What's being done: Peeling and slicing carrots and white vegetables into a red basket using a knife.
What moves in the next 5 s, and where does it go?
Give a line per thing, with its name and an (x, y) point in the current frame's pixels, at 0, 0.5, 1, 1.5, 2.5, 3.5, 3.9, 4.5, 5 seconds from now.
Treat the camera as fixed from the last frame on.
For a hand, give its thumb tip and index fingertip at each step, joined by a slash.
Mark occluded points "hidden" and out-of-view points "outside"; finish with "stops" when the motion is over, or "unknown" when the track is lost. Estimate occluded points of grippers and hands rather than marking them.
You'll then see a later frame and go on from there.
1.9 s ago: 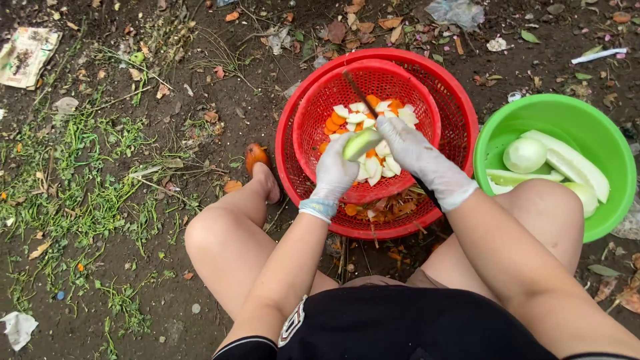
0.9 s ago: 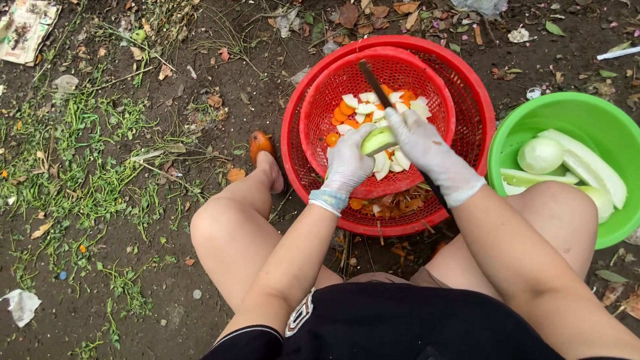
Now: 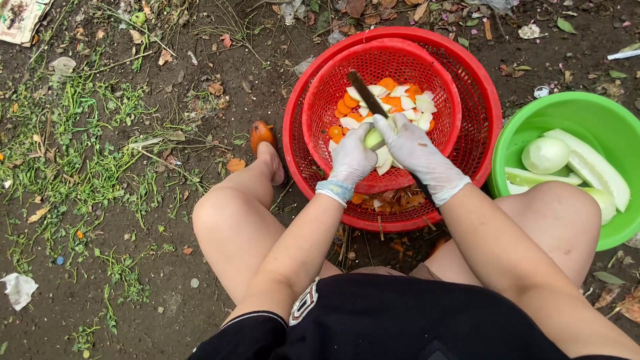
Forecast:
long dark knife: (389, 130) (378, 137) (372, 151) (371, 144) (371, 152) (374, 158) (371, 161) (388, 158) (384, 150)
peeled pale green vegetable strip: (377, 136) (377, 136) (375, 148) (375, 142) (374, 146) (365, 141) (362, 142) (361, 193) (362, 192)
left hand: (371, 149)/(371, 125) (371, 145)/(367, 130) (367, 141)/(359, 138) (363, 141)/(355, 136) (369, 143)/(361, 137) (367, 141)/(362, 139) (367, 144)/(360, 139) (384, 170)/(380, 157) (379, 174)/(372, 125)
right hand: (374, 121)/(392, 131) (365, 138)/(386, 130) (359, 156)/(379, 135) (360, 141)/(385, 126) (360, 147)/(382, 130) (360, 154)/(380, 133) (359, 160)/(372, 147) (367, 136)/(374, 140) (366, 155)/(365, 150)

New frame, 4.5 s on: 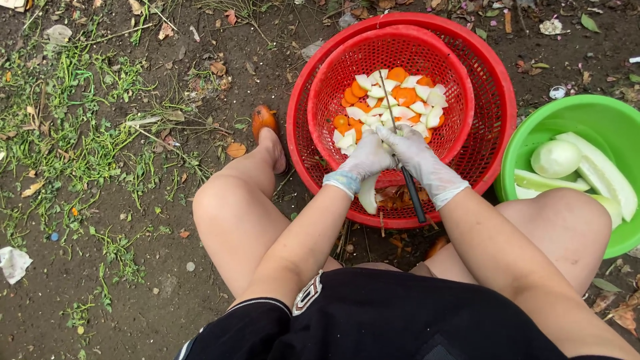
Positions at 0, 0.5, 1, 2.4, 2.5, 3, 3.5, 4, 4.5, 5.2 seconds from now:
long dark knife: (399, 148) (396, 140) (384, 143) (383, 139) (400, 132) (398, 133) (408, 136) (398, 135) (403, 134) (403, 145)
peeled pale green vegetable strip: (368, 183) (371, 182) (359, 155) (380, 130) (386, 133) (386, 131) (385, 126) (387, 133) (389, 135) (380, 161)
left hand: (394, 160)/(390, 147) (390, 165)/(384, 113) (371, 131)/(364, 129) (385, 131)/(377, 125) (390, 140)/(385, 120) (392, 137)/(387, 123) (387, 133)/(383, 122) (393, 137)/(386, 131) (392, 142)/(392, 129) (396, 141)/(393, 133)
right hand: (379, 125)/(385, 129) (377, 144)/(376, 139) (372, 149)/(382, 128) (374, 139)/(389, 112) (388, 111)/(393, 111) (388, 113)/(393, 113) (394, 113)/(398, 111) (385, 114)/(390, 112) (392, 111)/(395, 113) (395, 110)/(385, 127)

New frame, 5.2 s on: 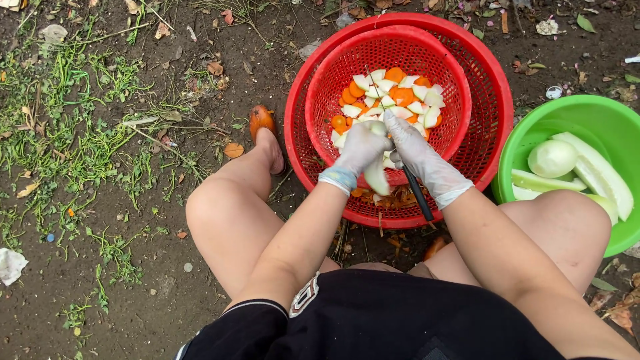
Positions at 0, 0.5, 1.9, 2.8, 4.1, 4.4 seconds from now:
long dark knife: (398, 146) (403, 143) (384, 138) (375, 145) (399, 140) (388, 147)
peeled pale green vegetable strip: (375, 162) (389, 163) (375, 134) (375, 141) (382, 134) (379, 132)
left hand: (391, 142)/(388, 134) (371, 118)/(405, 133) (378, 135)/(374, 122) (376, 134)/(369, 129) (388, 136)/(386, 132) (380, 133)/(375, 129)
right hand: (390, 112)/(380, 128) (379, 149)/(389, 116) (374, 130)/(386, 111) (365, 147)/(385, 118) (384, 117)/(388, 122) (373, 133)/(379, 121)

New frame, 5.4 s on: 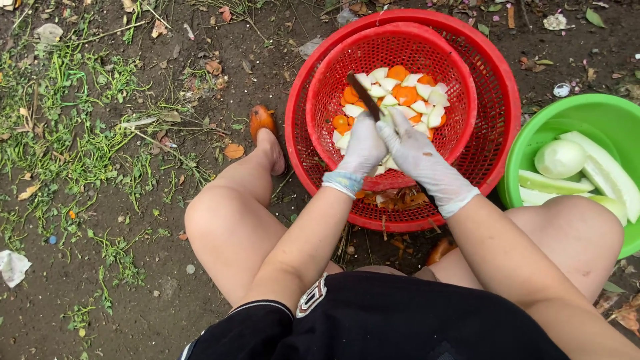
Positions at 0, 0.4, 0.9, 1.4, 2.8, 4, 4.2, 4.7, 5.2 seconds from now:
long dark knife: (390, 135) (409, 143) (387, 139) (384, 138) (383, 146) (383, 142) (387, 137) (380, 142) (398, 141)
peeled pale green vegetable strip: (385, 123) (388, 157) (379, 132) (380, 128) (387, 140) (379, 128) stops
left hand: (394, 121)/(387, 116) (392, 131)/(400, 129) (387, 138)/(382, 126) (387, 132)/(386, 125) (386, 127)/(381, 125) (382, 125)/(383, 126) (393, 128)/(388, 125) (379, 128)/(375, 125) (392, 139)/(377, 135)
right hand: (379, 127)/(391, 106) (406, 109)/(395, 125) (372, 144)/(390, 114) (371, 145)/(393, 111) (376, 148)/(395, 116) (372, 145)/(380, 119) (376, 132)/(385, 117) (370, 144)/(383, 116) (386, 127)/(394, 116)

